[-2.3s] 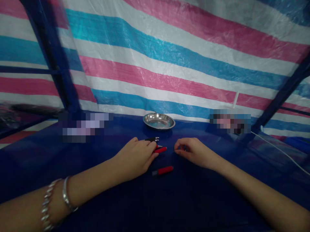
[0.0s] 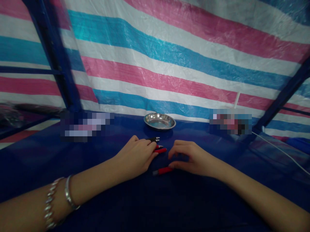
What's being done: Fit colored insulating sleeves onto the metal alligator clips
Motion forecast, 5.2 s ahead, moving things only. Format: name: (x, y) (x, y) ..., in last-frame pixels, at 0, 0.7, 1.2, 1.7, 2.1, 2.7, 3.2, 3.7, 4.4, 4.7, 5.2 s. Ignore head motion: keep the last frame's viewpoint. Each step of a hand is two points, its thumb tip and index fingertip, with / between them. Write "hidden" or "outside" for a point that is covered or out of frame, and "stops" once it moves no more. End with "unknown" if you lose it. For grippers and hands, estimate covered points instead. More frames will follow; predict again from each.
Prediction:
red pen grip sleeve: (164, 171) (164, 165) (164, 165) (164, 164) (164, 164) (164, 165) (163, 165) (163, 163) stops
red pen grip sleeve: (160, 151) (160, 153) (161, 154) (161, 155) stops
small silver cone tip: (161, 146) (161, 146) (161, 146) (161, 146) (161, 146) (161, 146) (161, 146) (161, 146) (161, 146) (161, 147) (166, 141)
left hand: (158, 152)/(154, 153) (158, 154)/(155, 155) (158, 155)/(156, 156) (158, 157)/(157, 156) (158, 157)/(157, 155) (159, 158)/(158, 156) (159, 158)/(158, 156) (158, 160)/(157, 157) (154, 146)/(151, 146) (154, 149)/(149, 150) (158, 147)/(154, 148)

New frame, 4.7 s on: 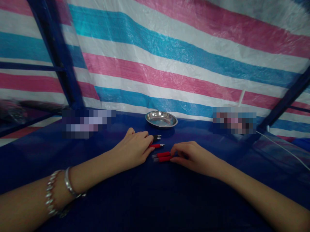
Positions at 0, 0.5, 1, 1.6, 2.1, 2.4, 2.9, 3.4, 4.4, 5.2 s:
red pen grip sleeve: (155, 146) (160, 142) (161, 142) (165, 147) (167, 145) (166, 144) (166, 144) (165, 144) (166, 146) (167, 149)
small silver cone tip: (162, 145) (167, 139) (169, 139) (174, 146) (177, 143) (176, 142) (176, 142) (176, 142) (176, 144) (175, 147)
left hand: (154, 147)/(150, 147) (159, 144)/(155, 146) (160, 145)/(156, 146) (164, 151)/(160, 150) (163, 148)/(157, 149) (162, 148)/(156, 150) (162, 148)/(156, 150) (162, 148)/(156, 150) (163, 150)/(156, 152) (162, 152)/(156, 155)
right hand: (173, 160)/(172, 159) (172, 162)/(173, 158) (170, 161)/(173, 154) (173, 146)/(180, 156) (176, 143)/(180, 154) (175, 145)/(178, 152) (174, 148)/(175, 145) (174, 145)/(175, 143) (175, 144)/(173, 142) (175, 145)/(173, 145)

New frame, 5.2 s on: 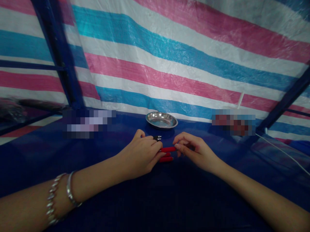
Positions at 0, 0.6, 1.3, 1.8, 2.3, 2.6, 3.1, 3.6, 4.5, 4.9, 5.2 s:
red pen grip sleeve: (168, 150) (167, 149) (166, 153) (165, 154) (164, 155) (165, 154) (165, 151) (165, 150) (163, 143) (160, 145) (159, 146)
small silver cone tip: (177, 148) (175, 147) (173, 152) hidden hidden hidden (175, 159) (182, 170) (182, 170) (183, 174) (180, 169)
left hand: (163, 153)/(157, 156) (163, 153)/(157, 156) (162, 157)/(157, 158) (161, 157)/(157, 157) (161, 157)/(157, 157) (162, 156)/(158, 157) (162, 153)/(157, 154) (165, 151)/(159, 154) (161, 146)/(156, 149) (158, 145)/(153, 148) (157, 146)/(153, 148)
right hand: (176, 146)/(174, 146) (174, 150)/(174, 147) (173, 155)/(172, 152) (174, 159)/(171, 161) (174, 160)/(170, 161) (174, 159)/(172, 162) (173, 154)/(173, 151) (174, 150)/(172, 154) (174, 152)/(176, 151) (177, 174)/(175, 164) (184, 172)/(175, 170)

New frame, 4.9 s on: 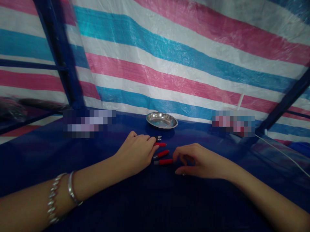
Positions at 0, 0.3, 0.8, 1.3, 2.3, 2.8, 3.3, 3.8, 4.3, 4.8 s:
small silver cone tip: (184, 174) (181, 169) (180, 161) (181, 158) (182, 152) (182, 152) (182, 152) (182, 152) hidden hidden
left hand: (158, 146)/(153, 148) (157, 146)/(153, 148) (157, 147)/(153, 149) (158, 147)/(153, 149) (157, 146)/(153, 149) (151, 140)/(149, 141) (150, 143)/(149, 143) (149, 144)/(149, 144) (150, 143)/(148, 144) (152, 143)/(152, 144)
right hand: (177, 174)/(175, 165) (184, 173)/(175, 171) (185, 164)/(176, 162) (191, 160)/(178, 160) (187, 144)/(181, 143) (188, 146)/(181, 146) (186, 146)/(180, 147) (185, 146)/(179, 147) (183, 148)/(177, 149) (180, 150)/(175, 152)

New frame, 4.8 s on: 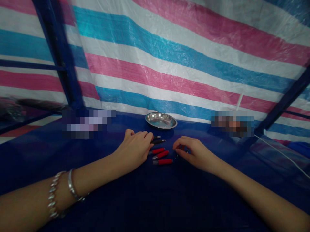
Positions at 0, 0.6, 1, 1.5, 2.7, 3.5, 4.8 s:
black pen with silver tip: (157, 141) (158, 142) (159, 144) (159, 144) (159, 144) (159, 149) (159, 141)
left hand: (151, 143)/(151, 145) (152, 144)/(152, 145) (153, 145)/(153, 147) (153, 145)/(153, 147) (155, 147)/(154, 149) (156, 151)/(155, 151) (155, 144)/(154, 144)
right hand: (179, 150)/(174, 152) (178, 151)/(175, 154) (178, 151)/(175, 154) (178, 152)/(175, 155) (176, 153)/(174, 156) (176, 154)/(174, 158) (171, 167)/(164, 164)

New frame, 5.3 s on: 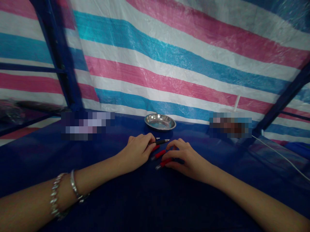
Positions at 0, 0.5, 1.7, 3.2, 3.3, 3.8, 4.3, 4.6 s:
black pen with silver tip: (160, 142) (164, 143) (162, 140) (165, 144) stops
right hand: (168, 165)/(161, 165) (167, 163)/(163, 159) (183, 161)/(168, 155) (173, 146)/(173, 150) (173, 146)/(173, 151) (173, 150)/(174, 147) (173, 149)/(172, 144) (174, 145)/(173, 148)

